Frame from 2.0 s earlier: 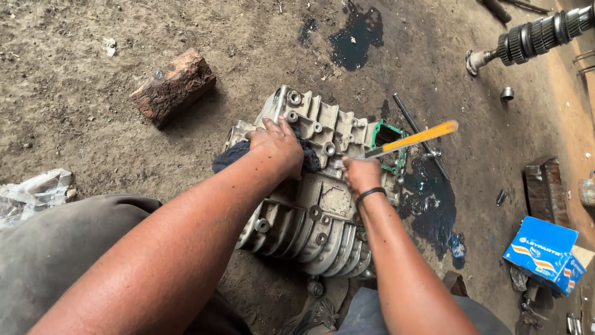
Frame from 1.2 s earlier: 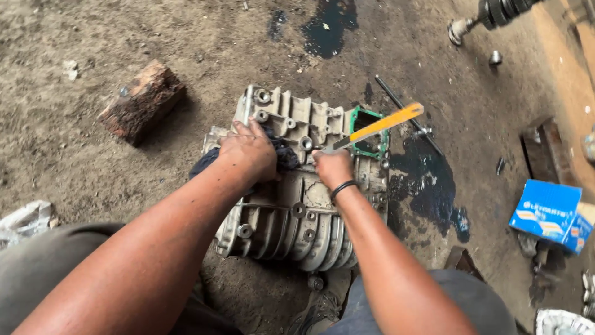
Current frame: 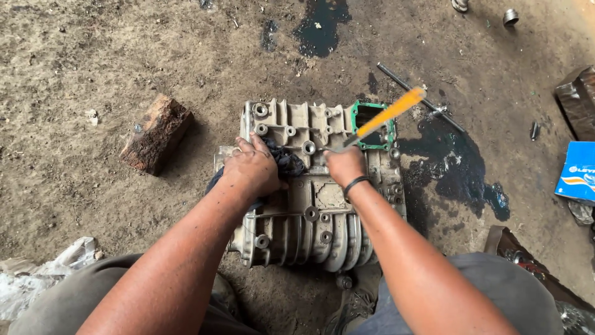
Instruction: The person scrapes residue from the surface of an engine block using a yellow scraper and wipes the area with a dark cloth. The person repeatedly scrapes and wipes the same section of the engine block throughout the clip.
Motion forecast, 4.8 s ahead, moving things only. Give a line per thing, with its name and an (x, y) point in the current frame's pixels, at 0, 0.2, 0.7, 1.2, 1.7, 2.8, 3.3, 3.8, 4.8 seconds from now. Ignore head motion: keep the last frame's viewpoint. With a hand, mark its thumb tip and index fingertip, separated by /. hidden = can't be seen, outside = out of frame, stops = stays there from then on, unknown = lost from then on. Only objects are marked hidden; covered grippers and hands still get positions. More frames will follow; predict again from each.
yellow scraper blade: (377, 121) (368, 119) (368, 122) (374, 114) (372, 116) (374, 133) (340, 109) (350, 105) (368, 97)
right hand: (326, 152)/(328, 160) (322, 153)/(324, 159) (322, 154)/(327, 160) (326, 151)/(333, 158) (323, 149)/(330, 157) (331, 157)/(336, 172) (324, 152)/(328, 163) (328, 151)/(337, 157) (342, 155)/(343, 155)

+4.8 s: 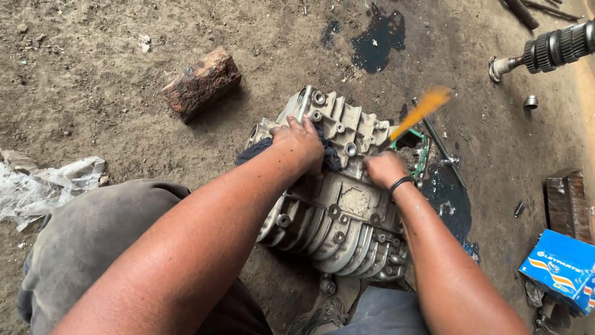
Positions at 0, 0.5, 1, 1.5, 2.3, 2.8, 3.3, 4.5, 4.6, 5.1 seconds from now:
yellow scraper blade: (409, 122) (400, 119) (405, 131) (372, 116) (382, 120) (388, 122) (376, 130) (393, 148) (395, 143) (444, 138)
dark cloth: (292, 153) (291, 154) (293, 155) (291, 153) (295, 153) (296, 153) (300, 151) (302, 145) (303, 144) (286, 139)
left hand: (319, 178)/(306, 119) (320, 179)/(306, 120) (321, 179)/(303, 118) (318, 178)/(303, 118) (316, 176)/(298, 114) (317, 175)/(299, 112) (317, 175)/(300, 112) (322, 163)/(295, 107) (322, 162)/(293, 106) (309, 154)/(276, 97)
right hand: (366, 166)/(365, 166) (366, 165)/(362, 164) (359, 162)/(355, 170) (355, 163)/(359, 163) (347, 161)/(348, 164) (351, 170)/(353, 173) (342, 168)/(339, 171) (350, 160)/(349, 174) (359, 158)/(355, 161) (388, 152)/(382, 147)

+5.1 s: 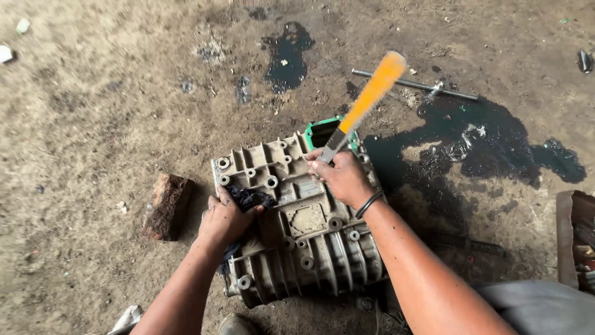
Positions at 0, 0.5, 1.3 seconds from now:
yellow scraper blade: (358, 112) (369, 149) (309, 160)
dark cloth: (238, 208) (240, 211) (216, 230)
left hand: (262, 207)/(214, 184) (247, 217)/(246, 190) (237, 207)/(211, 212)
right hand: (314, 164)/(309, 162) (347, 151)/(342, 152) (290, 171)/(288, 169)

